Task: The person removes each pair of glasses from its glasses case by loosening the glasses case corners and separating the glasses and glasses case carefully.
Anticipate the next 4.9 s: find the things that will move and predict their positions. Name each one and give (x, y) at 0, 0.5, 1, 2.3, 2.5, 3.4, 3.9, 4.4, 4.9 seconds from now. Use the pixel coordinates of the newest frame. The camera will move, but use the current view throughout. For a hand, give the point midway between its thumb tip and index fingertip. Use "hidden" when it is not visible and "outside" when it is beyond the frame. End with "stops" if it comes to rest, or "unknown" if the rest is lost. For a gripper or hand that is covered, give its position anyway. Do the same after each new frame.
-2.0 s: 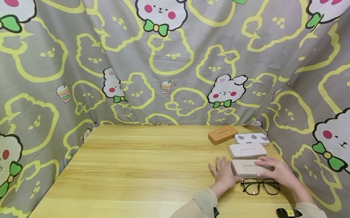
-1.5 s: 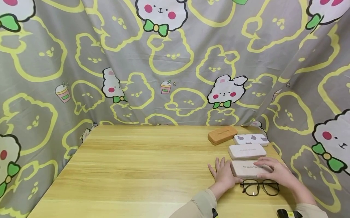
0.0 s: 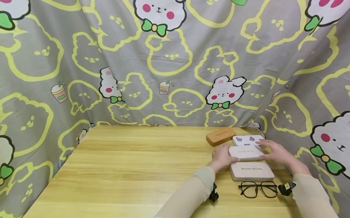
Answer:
white glasses case: (246, 153) (246, 153) (246, 153) (246, 151) (246, 149) (237, 149) (225, 151) (215, 154) (210, 158)
left hand: (237, 152) (237, 154) (238, 156) (236, 150) (235, 149) (225, 149) (213, 152) (203, 155) (198, 158)
right hand: (259, 151) (257, 153) (255, 154) (257, 150) (257, 150) (248, 150) (237, 151) (227, 155) (220, 158)

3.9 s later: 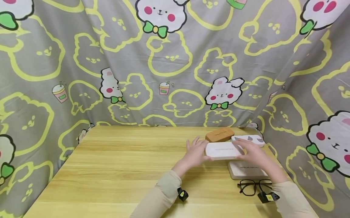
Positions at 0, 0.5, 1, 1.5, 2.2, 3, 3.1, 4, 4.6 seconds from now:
white glasses case: (224, 150) (215, 153) (209, 157) (209, 161) stops
left hand: (213, 152) (203, 154) (198, 157) (197, 161) (198, 162) (198, 162) (198, 162) (199, 165) unknown
right hand: (236, 150) (226, 153) (219, 157) (219, 161) (220, 164) (220, 163) (220, 163) (214, 162) (212, 164)

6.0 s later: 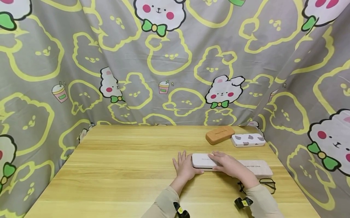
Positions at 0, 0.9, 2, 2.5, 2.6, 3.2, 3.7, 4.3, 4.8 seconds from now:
right hand: (211, 162) (212, 160) (212, 157) (212, 156) (212, 156) (212, 154) stops

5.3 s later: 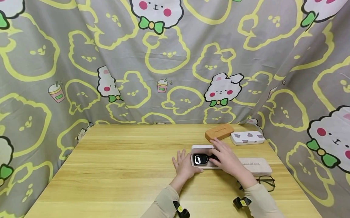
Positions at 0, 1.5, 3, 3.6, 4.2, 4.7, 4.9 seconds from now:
black sunglasses: (208, 159) (208, 160) (211, 159) (213, 159) (217, 163) (217, 169) (217, 171)
right hand: (211, 158) (211, 161) (213, 160) (217, 160) (219, 164) (219, 169) (218, 171)

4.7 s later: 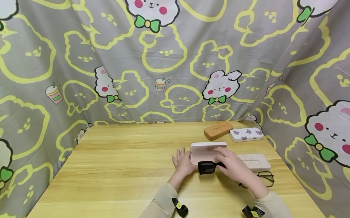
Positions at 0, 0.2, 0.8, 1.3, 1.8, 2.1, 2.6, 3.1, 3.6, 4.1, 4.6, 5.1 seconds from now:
black sunglasses: (216, 167) (216, 169) (214, 173) stops
right hand: (218, 166) (217, 168) (215, 173) (215, 174) (215, 173) (215, 174) (215, 173) (218, 167) (218, 156) (217, 144) (217, 141) (217, 141)

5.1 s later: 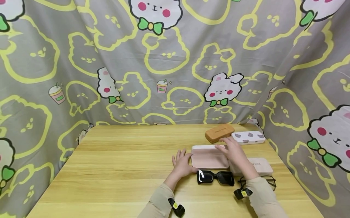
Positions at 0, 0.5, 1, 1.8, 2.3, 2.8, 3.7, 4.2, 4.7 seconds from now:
right hand: (218, 143) (218, 143) (217, 147) (217, 152) (217, 154) (218, 156) (217, 160) stops

